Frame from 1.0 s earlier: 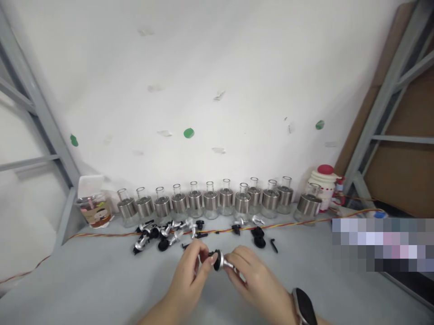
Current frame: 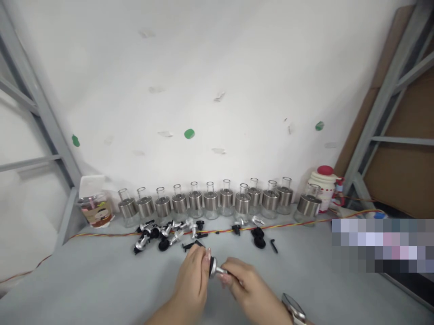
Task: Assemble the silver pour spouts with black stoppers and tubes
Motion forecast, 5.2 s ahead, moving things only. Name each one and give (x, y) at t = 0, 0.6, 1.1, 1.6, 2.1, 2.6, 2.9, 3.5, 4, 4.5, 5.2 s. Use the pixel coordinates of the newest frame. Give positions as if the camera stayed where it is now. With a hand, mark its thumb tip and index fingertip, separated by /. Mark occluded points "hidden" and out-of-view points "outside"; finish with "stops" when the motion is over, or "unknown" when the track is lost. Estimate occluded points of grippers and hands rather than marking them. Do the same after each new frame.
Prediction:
silver pour spout: (217, 268) (215, 262) (214, 276) (223, 258) hidden hidden hidden hidden (207, 245) (219, 258) (220, 262)
black ribbed stopper: (211, 265) (207, 261) (210, 270) (216, 257) (221, 266) (223, 268) (218, 269) (207, 256) hidden hidden hidden
small black plug: (217, 232) (217, 232) (217, 232) (217, 232) (217, 232) (217, 232) (217, 232) (217, 233) (222, 238) (227, 245) hidden
left hand: (208, 255)/(212, 267) (206, 249)/(212, 252) (208, 254)/(214, 267) (209, 243)/(221, 275) (217, 258)/(227, 265) (220, 263)/(227, 265) (216, 252)/(225, 259) (209, 240)/(207, 245) (215, 248)/(212, 247) (214, 266)/(222, 247) (211, 271)/(222, 248)
right hand: (220, 272)/(225, 290) (219, 269)/(217, 268) (223, 284)/(220, 292) (227, 254)/(224, 276) (223, 257)/(212, 261) (223, 256)/(211, 258) (220, 262)/(208, 251) (219, 231)/(216, 231) (223, 248)/(219, 251) (227, 242)/(229, 247) (224, 254)/(225, 248)

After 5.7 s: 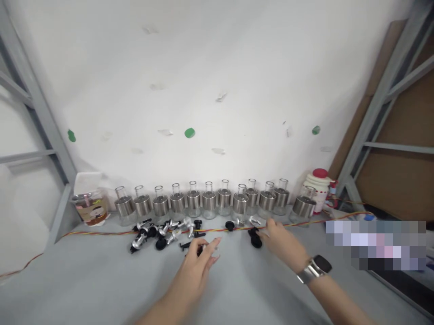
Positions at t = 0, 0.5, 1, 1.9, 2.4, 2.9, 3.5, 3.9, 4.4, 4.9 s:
silver pour spout: (216, 256) (213, 252) (215, 254) (207, 256) (210, 256) (212, 259) (210, 257) (212, 262) (214, 269) (218, 277)
black ribbed stopper: hidden hidden (208, 261) (202, 265) (203, 262) (205, 265) (204, 264) (205, 268) (208, 277) (212, 284)
black hooked tube piece: hidden hidden hidden (243, 246) (240, 249) (238, 249) (230, 252) (226, 262) (223, 268) (226, 271)
black ribbed stopper: (256, 241) (256, 249) (256, 257) hidden hidden hidden hidden (257, 243) stops
left hand: (212, 257)/(222, 240) (213, 258)/(219, 241) (215, 260)/(218, 241) (209, 242)/(212, 254) (222, 262)/(215, 257) (222, 265)/(217, 262) (222, 262)/(215, 260) (228, 268)/(218, 268) (228, 275)/(218, 274) (231, 288)/(221, 281)

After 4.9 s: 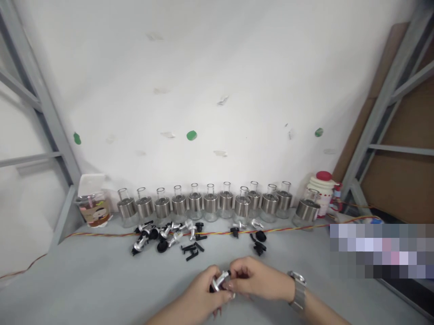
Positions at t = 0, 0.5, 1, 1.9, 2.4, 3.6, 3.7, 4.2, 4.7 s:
silver pour spout: (220, 281) (219, 273) (218, 274) (218, 278) (219, 284) (221, 286) stops
black ribbed stopper: (213, 288) hidden hidden (212, 294) hidden hidden hidden hidden (213, 300)
left hand: (232, 292)/(222, 286) (226, 276)/(223, 282) (225, 275)/(221, 287) (217, 257)/(223, 283) (231, 284)/(224, 291) (232, 290)/(227, 292) (233, 289)/(228, 293) (224, 269)/(227, 294) (222, 265)/(225, 283)
right hand: (227, 284)/(236, 290) (230, 264)/(235, 274) (230, 261)/(234, 273) (227, 262)/(230, 276) (234, 270)/(234, 282) (237, 274)/(234, 283) (237, 274)/(235, 283) (236, 273)/(231, 280) (231, 274)/(227, 281)

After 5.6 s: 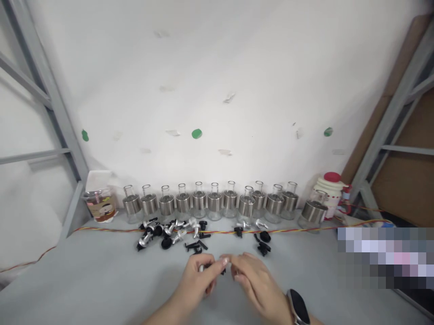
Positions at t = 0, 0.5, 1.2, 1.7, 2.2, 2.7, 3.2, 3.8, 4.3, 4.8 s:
silver pour spout: (204, 269) (209, 279) (168, 253) (146, 239) stops
black ribbed stopper: (264, 248) (264, 248) (264, 248) (255, 250) (246, 251) (233, 253) (223, 256) (216, 246) (226, 259) (227, 260)
silver pour spout: (180, 236) (180, 236) (180, 236) (194, 240) (209, 245) (224, 263) (223, 264) (215, 254) (224, 264) (219, 263)
left hand: (225, 256)/(214, 279) (221, 251)/(217, 273) (155, 221)/(147, 224) (184, 237)/(184, 235) (210, 236)/(210, 239) (226, 268)/(223, 250) (226, 273)/(221, 249) (221, 260)/(217, 248) (228, 269)/(226, 275) (223, 269)/(221, 260)
right hand: (237, 275)/(224, 262) (233, 272)/(224, 255) (230, 272)/(220, 257) (246, 246)/(246, 248) (249, 254)/(246, 252) (240, 260)/(233, 247) (237, 266)/(224, 255) (239, 252)/(231, 247) (232, 269)/(222, 259) (236, 269)/(226, 259)

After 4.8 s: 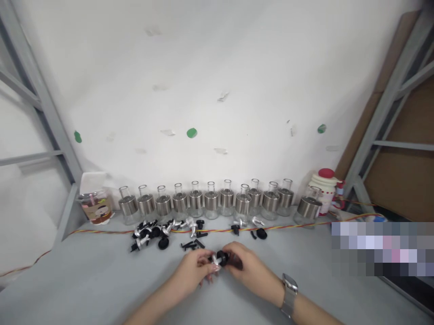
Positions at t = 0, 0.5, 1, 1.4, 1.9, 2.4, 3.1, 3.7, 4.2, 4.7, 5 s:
black ribbed stopper: (222, 258) (219, 250) (219, 261) (218, 261) (219, 267) (223, 276) (223, 271) (221, 269) (221, 270) hidden hidden
silver pour spout: (215, 262) (215, 256) (219, 272) (219, 273) (220, 279) (223, 287) (222, 281) (222, 279) (222, 280) (191, 237) (198, 239)
small black plug: (211, 241) (211, 241) (211, 241) (211, 241) (211, 241) (211, 241) (211, 241) (211, 241) (211, 241) (211, 241) (210, 263)
left hand: (220, 267)/(218, 258) (221, 261)/(218, 254) (220, 278)/(216, 273) (221, 278)/(214, 271) (225, 286)/(217, 259) (234, 295)/(221, 280) (231, 288)/(220, 276) (227, 285)/(219, 273) (228, 280)/(222, 275) (195, 227)/(193, 221) (199, 228)/(206, 234)
right hand: (232, 266)/(223, 257) (230, 269)/(220, 239) (227, 277)/(223, 267) (225, 274)/(222, 266) (227, 276)/(217, 263) (233, 290)/(227, 284) (234, 285)/(228, 280) (228, 284)/(225, 278) (231, 281)/(225, 279) (223, 266)/(210, 251) (215, 273)/(208, 263)

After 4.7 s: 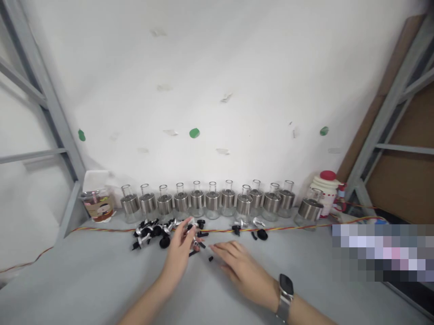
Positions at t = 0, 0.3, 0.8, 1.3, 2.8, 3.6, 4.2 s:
silver pour spout: (193, 237) (199, 238) (205, 248) (214, 258) (221, 271) (222, 275) (222, 268)
small black plug: (211, 258) (211, 262) (224, 264) (233, 243) hidden hidden hidden
left hand: (197, 227)/(195, 220) (201, 228)/(207, 234) (208, 234)/(211, 238) (218, 246)/(219, 247) (224, 252)/(222, 269) (225, 257)/(224, 277) (222, 249)/(225, 266)
right hand: (224, 266)/(211, 250) (216, 272)/(209, 263) (227, 267)/(222, 269) (234, 240)/(233, 242) (225, 253)/(226, 254) (223, 254)/(225, 261) (226, 254)/(223, 254)

